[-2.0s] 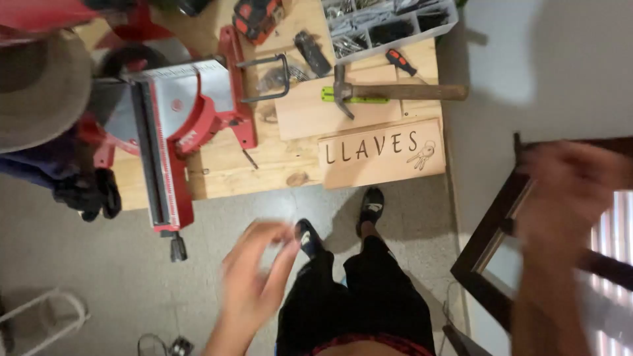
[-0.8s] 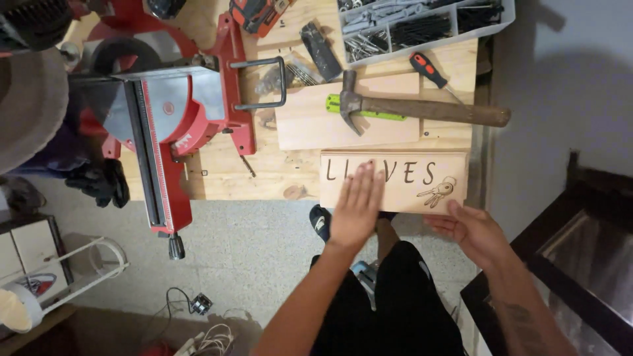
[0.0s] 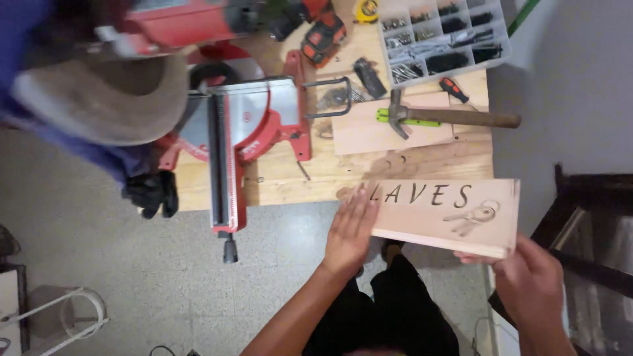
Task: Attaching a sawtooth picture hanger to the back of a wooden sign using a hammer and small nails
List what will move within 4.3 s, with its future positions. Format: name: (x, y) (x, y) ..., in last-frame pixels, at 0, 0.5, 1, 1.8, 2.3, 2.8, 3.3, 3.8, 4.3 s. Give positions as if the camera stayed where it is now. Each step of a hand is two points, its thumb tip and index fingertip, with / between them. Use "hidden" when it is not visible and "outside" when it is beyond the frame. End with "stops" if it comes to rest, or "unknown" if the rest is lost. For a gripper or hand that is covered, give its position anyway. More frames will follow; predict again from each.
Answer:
wooden sign engraved LLAVES: (437, 215) (346, 250) (343, 279) (423, 219) (427, 197) (422, 190) (416, 184) stops
claw hammer with wooden handle: (443, 117) (443, 117) (443, 117) (443, 117) (455, 117) (474, 201) (449, 201) stops
left hand: (352, 226)/(373, 203) (368, 337)/(366, 298) outside/(371, 323) (400, 230)/(400, 220) (411, 212)/(404, 206) (413, 202)/(397, 200) stops
right hand: (486, 249)/(473, 238) (406, 306)/(401, 254) (419, 355)/(398, 322) (462, 144)/(464, 119) (438, 123)/(437, 107) (470, 207)/(469, 195) (443, 205)/(431, 200) (448, 205)/(441, 197) (445, 210)/(444, 231)

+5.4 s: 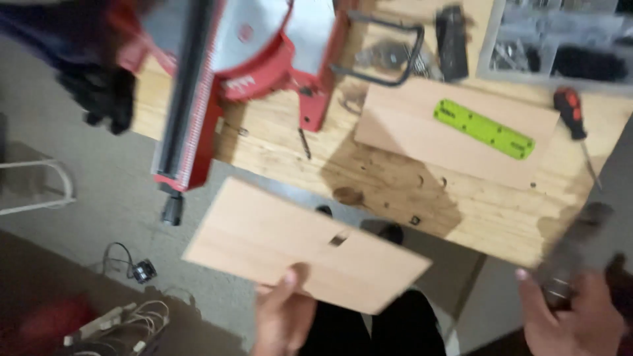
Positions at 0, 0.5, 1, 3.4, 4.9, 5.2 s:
wooden sign engraved LLAVES: (305, 245) (206, 107) (207, 58) (213, 54) stops
claw hammer with wooden handle: (566, 272) (479, 215) (525, 246) hidden (539, 159) (539, 160)
left hand: (295, 270)/(278, 226) (226, 119)/(218, 112) (222, 77)/(222, 61) (353, 162)/(354, 152) (384, 115)/(411, 108) (403, 91)/(411, 124)
right hand: (524, 275)/(553, 294) (461, 224)/(478, 217) (500, 224)/(519, 247) unknown

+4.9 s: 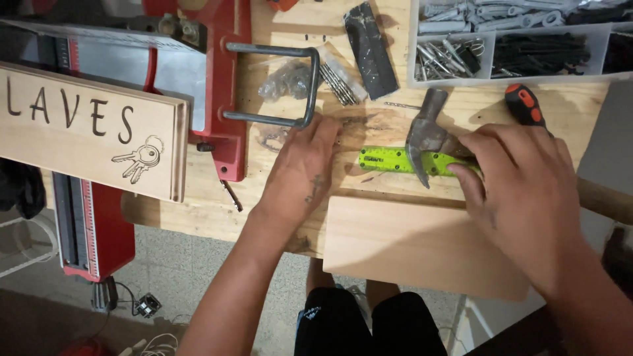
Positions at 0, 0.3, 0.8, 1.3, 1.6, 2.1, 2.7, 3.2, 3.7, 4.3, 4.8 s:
claw hammer with wooden handle: (504, 163) (491, 159) stops
small brass picture hanger: hidden hidden hidden (338, 153) (343, 150) hidden hidden (340, 218) (315, 232) (314, 245) (307, 242)
left hand: (308, 152)/(338, 140) (318, 127)/(342, 158) (329, 160)/(340, 136) (339, 158)/(338, 126) (298, 168)/(310, 141) (272, 191)/(269, 183) (286, 214)/(277, 182) (268, 212)/(284, 195) (293, 232)/(293, 223) (301, 241)/(307, 236) (293, 236)/(299, 230)
right hand: (453, 169)/(463, 140) (412, 199)/(423, 181) (353, 167)/(358, 141) (343, 161)/(346, 134) (349, 159)/(341, 138) (380, 155)/(342, 143) (341, 175)/(344, 180) (344, 230)/(349, 219) (330, 240)/(330, 239) (322, 248)/(324, 244) (319, 245)/(333, 244)

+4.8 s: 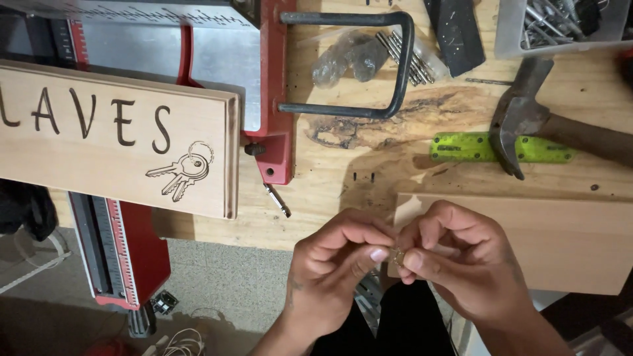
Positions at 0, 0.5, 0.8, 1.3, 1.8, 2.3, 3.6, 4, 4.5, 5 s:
small brass picture hanger: (398, 256) (387, 252) (384, 244) (368, 250) (338, 258) (311, 262) (301, 269) (295, 268) (301, 266) (307, 271)
left hand: (384, 252)/(391, 244) (375, 253)/(377, 247) (345, 248)/(350, 243) (342, 261)/(353, 256) (311, 261)/(322, 257) (284, 267)/(294, 262) (280, 279)/(274, 279) (280, 273)/(274, 282) (285, 268)/(277, 280) (288, 269)/(289, 282)
right hand: (409, 257)/(426, 255) (402, 256)/(411, 248) (395, 250)/(389, 238) (384, 245)/(378, 234) (363, 250)/(356, 244) (329, 264)/(326, 238) (309, 277)/(318, 259) (298, 283)/(306, 268) (305, 281)/(316, 268) (309, 282)/(316, 270)

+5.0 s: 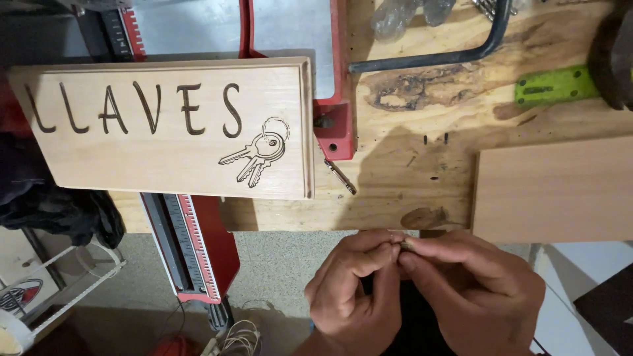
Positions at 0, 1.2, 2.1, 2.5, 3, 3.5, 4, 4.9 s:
small brass picture hanger: (404, 244) (613, 210) (632, 161) (628, 154) (619, 157) (625, 154) stops
small nail: hidden (498, 239) hidden hidden hidden hidden hidden outside
left hand: (387, 244)/(394, 257) (492, 250)/(496, 248) outside outside outside outside/(627, 183) outside outside
right hand: (402, 256)/(409, 244) outside/(616, 213) outside (632, 175)/outside (623, 179)/outside (627, 175)/outside (631, 171)/outside outside

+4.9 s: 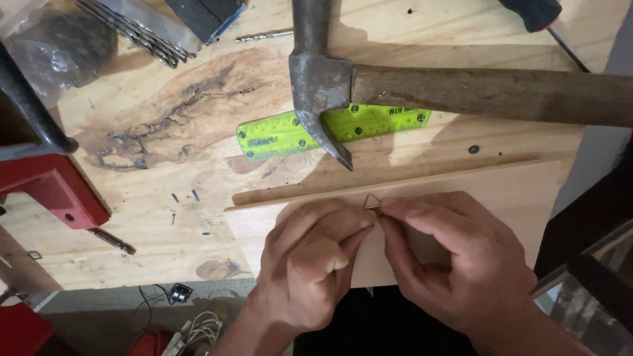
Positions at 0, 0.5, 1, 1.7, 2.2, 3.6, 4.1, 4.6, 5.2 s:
claw hammer with wooden handle: (443, 91) (443, 91) (443, 91) (443, 91) (443, 91) (565, 308) (498, 330) (446, 332) (445, 332)
small brass picture hanger: (373, 207) (373, 205) (375, 206) (378, 207) (372, 207) (373, 220) (372, 223) (361, 228) (359, 224)
left hand: (363, 231)/(329, 260) (356, 253)/(337, 270) (350, 263)/(352, 252) (354, 244)/(357, 233) (358, 246)/(366, 217) (361, 246)/(362, 233) (363, 235)/(354, 239) (352, 231)/(342, 243) (353, 228)/(339, 241)
right hand: (383, 221)/(396, 213) (384, 218)/(395, 213) (389, 233)/(388, 210) (389, 233)/(389, 208) (450, 208)/(464, 187) (505, 342)/(508, 332) outside/(466, 352) outside/(427, 341) outside/(424, 339)

